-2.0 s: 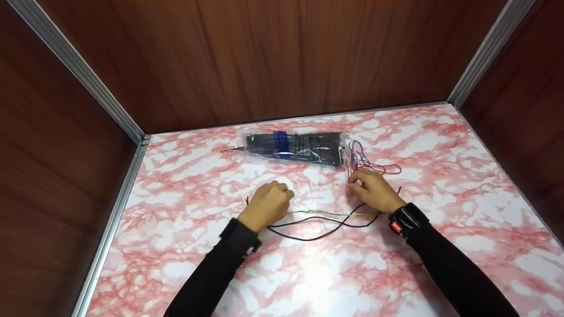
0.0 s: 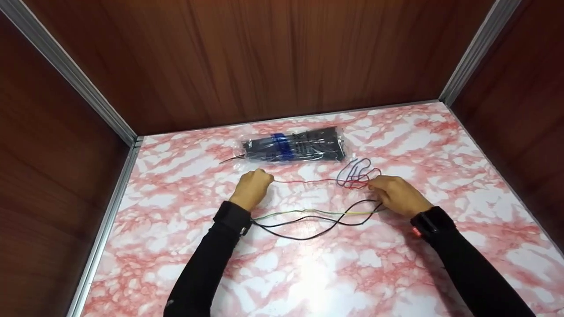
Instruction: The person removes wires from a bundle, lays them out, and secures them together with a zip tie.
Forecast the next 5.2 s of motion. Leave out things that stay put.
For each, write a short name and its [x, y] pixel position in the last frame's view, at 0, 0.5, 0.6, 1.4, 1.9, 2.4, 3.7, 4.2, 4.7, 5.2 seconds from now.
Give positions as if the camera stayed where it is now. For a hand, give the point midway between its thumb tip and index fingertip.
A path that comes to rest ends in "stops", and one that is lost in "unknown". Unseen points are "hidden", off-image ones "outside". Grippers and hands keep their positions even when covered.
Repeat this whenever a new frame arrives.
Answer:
thin blue wire: [354, 171] [354, 171] [354, 171] [359, 159] [358, 163] [355, 168] [347, 175] [348, 172] [364, 167] [371, 169]
red wire: [363, 179] [363, 179] [363, 179] [374, 161] [364, 156] [362, 177] [362, 165] [367, 158] [378, 147] [381, 154]

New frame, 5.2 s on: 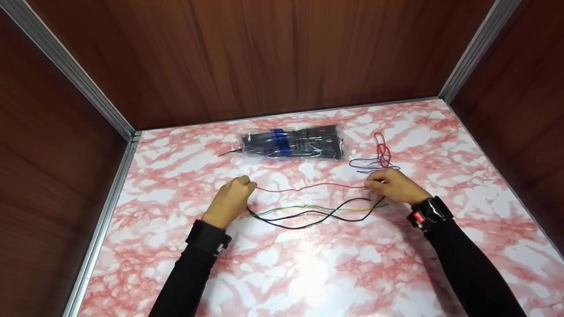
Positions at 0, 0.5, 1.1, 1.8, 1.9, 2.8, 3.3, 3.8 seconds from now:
thin red wire: [311, 186] [314, 188] [311, 201] [315, 198] [315, 197] [318, 205] stops
left hand: [252, 188] [248, 191] [243, 194] [256, 205] [255, 205] [255, 209] [256, 208] [263, 206]
right hand: [370, 184] [382, 192] [384, 205] [389, 196] [389, 195] [395, 199] [389, 184] [378, 169]

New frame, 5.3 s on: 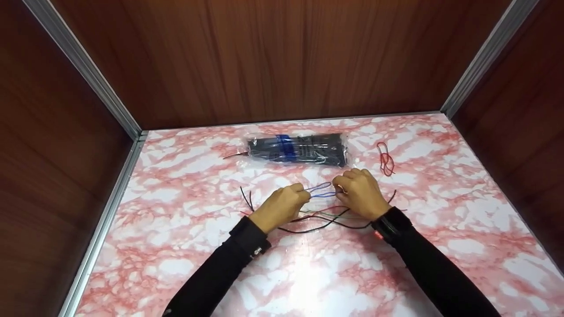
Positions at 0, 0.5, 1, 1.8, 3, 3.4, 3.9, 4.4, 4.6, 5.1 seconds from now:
thin blue wire: [321, 188] [313, 185] [316, 194] [306, 194] [310, 204] [315, 199] [318, 202] [320, 198] [324, 196] [315, 203]
left hand: [308, 197] [312, 191] [299, 191] [246, 190] [243, 197] [251, 197] [265, 200] [265, 203] [272, 202] [258, 205]
right hand: [342, 185] [325, 188] [325, 195] [364, 188] [380, 209] [391, 200] [389, 204] [394, 200] [393, 201] [385, 214]

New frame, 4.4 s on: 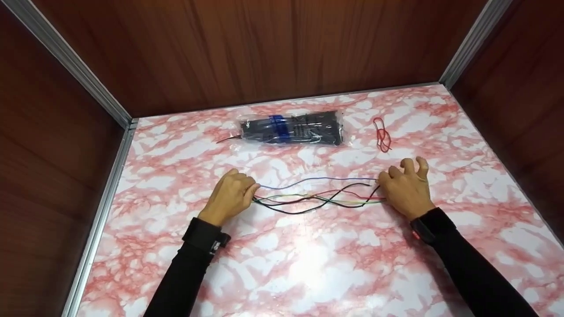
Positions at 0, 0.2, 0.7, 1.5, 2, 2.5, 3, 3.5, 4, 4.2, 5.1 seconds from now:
thin blue wire: [315, 178] [319, 175] [311, 182] [310, 190] [313, 195] [321, 197] [317, 207] [315, 216] stops
red wire: [382, 136] [382, 136] [382, 136] [382, 136] [382, 136] [382, 136] [382, 136] [382, 136] [382, 134] [376, 138] [307, 169]
left hand: [259, 186] [266, 185] [253, 188] [246, 191] [247, 199] [250, 205] [245, 196] [246, 199] [248, 194] [253, 191] [312, 178]
right hand: [391, 176] [390, 177] [381, 191] [380, 186] [389, 189] [402, 184] [395, 191] [390, 171] [391, 148] [385, 151] [331, 183]

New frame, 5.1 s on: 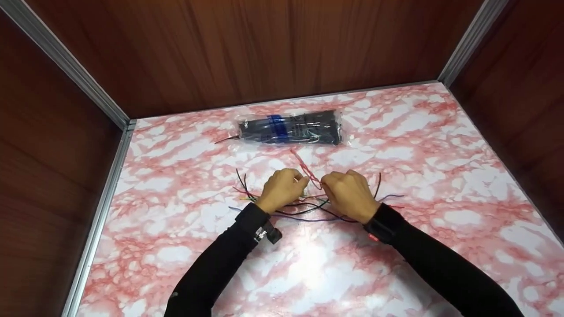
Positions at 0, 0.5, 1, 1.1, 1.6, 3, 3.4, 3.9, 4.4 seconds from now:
red wire: [306, 169] [302, 170] [305, 174] [304, 175] [307, 170] [309, 188] [307, 184] [310, 196] [312, 196]
left hand: [311, 178] [311, 186] [304, 183] [300, 183] [285, 183] [233, 194] [238, 189] [256, 208] [245, 204]
right hand: [330, 183] [326, 190] [323, 186] [326, 185] [344, 185] [393, 188] [381, 193] stops

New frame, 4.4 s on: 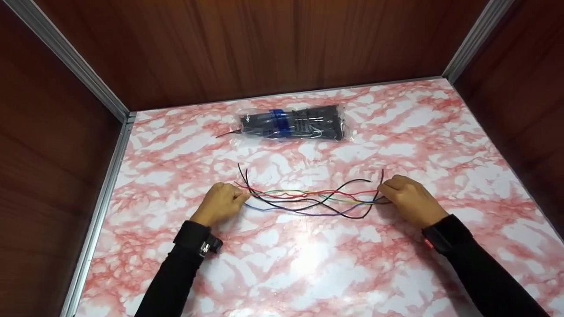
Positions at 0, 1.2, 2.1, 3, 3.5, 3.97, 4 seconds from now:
thin red wire: [317, 194] [313, 193] [307, 189] [308, 193] [306, 182] stops
thin blue wire: [314, 216] [313, 202] [307, 193] [308, 195] [304, 184] stops
red wire: [315, 192] [311, 192] [306, 188] [308, 193] [308, 181] [308, 190] [308, 190]
bunch of black, green and yellow wires: [313, 199] [311, 195] [307, 190] [308, 190] [306, 181] stops
left hand: [246, 199] [268, 196] [263, 188] [254, 189] stops
right hand: [384, 190] [350, 195] [356, 189] [368, 182] stops

